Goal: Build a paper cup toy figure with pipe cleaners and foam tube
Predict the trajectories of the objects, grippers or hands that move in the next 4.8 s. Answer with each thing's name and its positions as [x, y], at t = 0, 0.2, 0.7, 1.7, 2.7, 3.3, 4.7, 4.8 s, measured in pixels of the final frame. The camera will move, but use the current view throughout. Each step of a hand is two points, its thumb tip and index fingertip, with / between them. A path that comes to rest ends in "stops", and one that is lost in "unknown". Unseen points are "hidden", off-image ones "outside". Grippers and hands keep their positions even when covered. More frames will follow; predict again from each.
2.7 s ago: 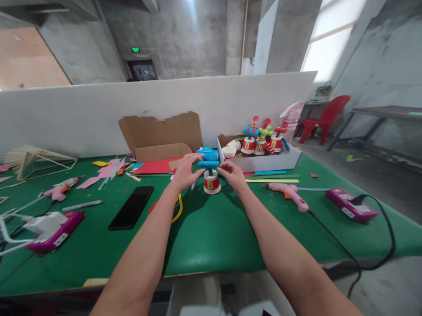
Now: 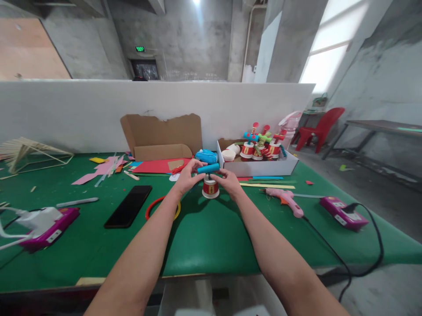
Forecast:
left hand: [206, 174]/[202, 168] [205, 172]/[202, 165] [206, 169]/[207, 166] [201, 168]/[201, 170] [209, 180]/[207, 170] [213, 176]/[212, 174] [215, 174]/[214, 174] [215, 173]/[213, 174]
right hand: [210, 175]/[210, 172] [218, 167]/[216, 167] [217, 167]/[215, 166] [223, 164]/[222, 172] [214, 171]/[211, 175] [213, 170]/[210, 174] [215, 168]/[218, 181] [215, 168]/[216, 179]

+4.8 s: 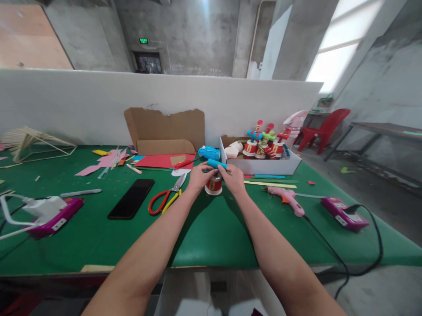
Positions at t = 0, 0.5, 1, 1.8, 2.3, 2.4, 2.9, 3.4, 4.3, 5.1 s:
left hand: [218, 169]/[216, 171] [196, 156]/[197, 163] [208, 164]/[211, 163] [210, 169]/[213, 168] [201, 157]/[204, 154] [199, 156]/[202, 154] [198, 172]/[207, 166] [197, 175]/[207, 173] [198, 157]/[203, 156] [192, 160]/[195, 161]
right hand: [218, 165]/[219, 175] [241, 153]/[230, 166] [213, 171]/[210, 167] [220, 167]/[219, 167] [222, 164]/[222, 168] [224, 162]/[225, 168] [215, 182]/[221, 172] unknown

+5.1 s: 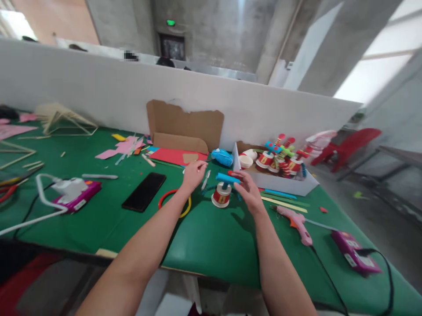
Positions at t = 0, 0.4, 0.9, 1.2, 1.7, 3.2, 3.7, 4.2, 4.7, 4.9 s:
left hand: [205, 165]/[208, 166] [223, 174]/[223, 172] [222, 179]/[222, 179] [221, 178]/[220, 179] [222, 179]/[222, 177] [223, 183]/[224, 181] [223, 183]/[224, 182] [223, 182]/[224, 180] [206, 171]/[209, 172] [202, 173]/[205, 174]
right hand: [234, 183]/[234, 173] [229, 184]/[232, 172] [231, 182]/[235, 176] [228, 183]/[233, 182] [222, 184]/[228, 179] unknown

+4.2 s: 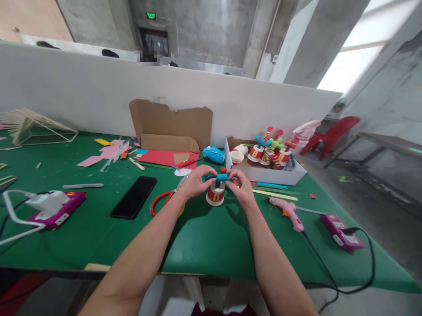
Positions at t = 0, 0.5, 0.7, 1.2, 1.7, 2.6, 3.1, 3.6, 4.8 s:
left hand: [215, 179]/[217, 177] [198, 169]/[201, 170] [194, 172]/[197, 173] [197, 175]/[202, 177] [197, 177]/[202, 178] [199, 177]/[203, 178] [199, 178]/[204, 178] [205, 175]/[208, 176] [204, 173]/[206, 173]
right hand: [226, 181]/[229, 178] [220, 183]/[216, 180] [221, 185]/[216, 182] [220, 185]/[216, 186] [220, 186]/[215, 185] [220, 186]/[215, 183] [219, 185]/[215, 183] [225, 179]/[222, 180] [236, 172]/[234, 179]

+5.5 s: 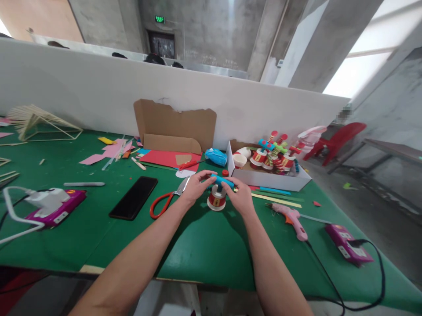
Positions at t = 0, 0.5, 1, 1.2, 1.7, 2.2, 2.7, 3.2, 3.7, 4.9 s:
left hand: [217, 177]/[216, 174] [203, 174]/[208, 174] [198, 192]/[212, 188] [197, 191]/[212, 187] [193, 187]/[205, 180] [205, 190]/[210, 182] [214, 193]/[205, 183] [219, 198]/[209, 185] [204, 177]/[202, 171] [210, 187]/[216, 173]
right hand: [223, 182]/[222, 180] [232, 183]/[231, 177] unknown

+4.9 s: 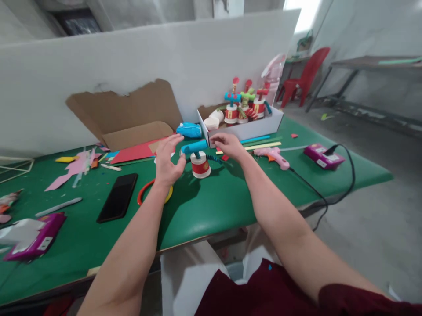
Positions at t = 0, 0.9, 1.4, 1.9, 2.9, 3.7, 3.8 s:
pink hot glue gun: [273, 155] [273, 154] [260, 148] [228, 155] [222, 152] stops
left hand: [185, 153]/[185, 137] [182, 149]/[182, 137] [191, 154]/[194, 140] stops
right hand: [216, 143]/[208, 141] [278, 161]/[277, 159] [265, 159]/[262, 156] [227, 163]/[230, 164] [222, 161]/[221, 153] stops

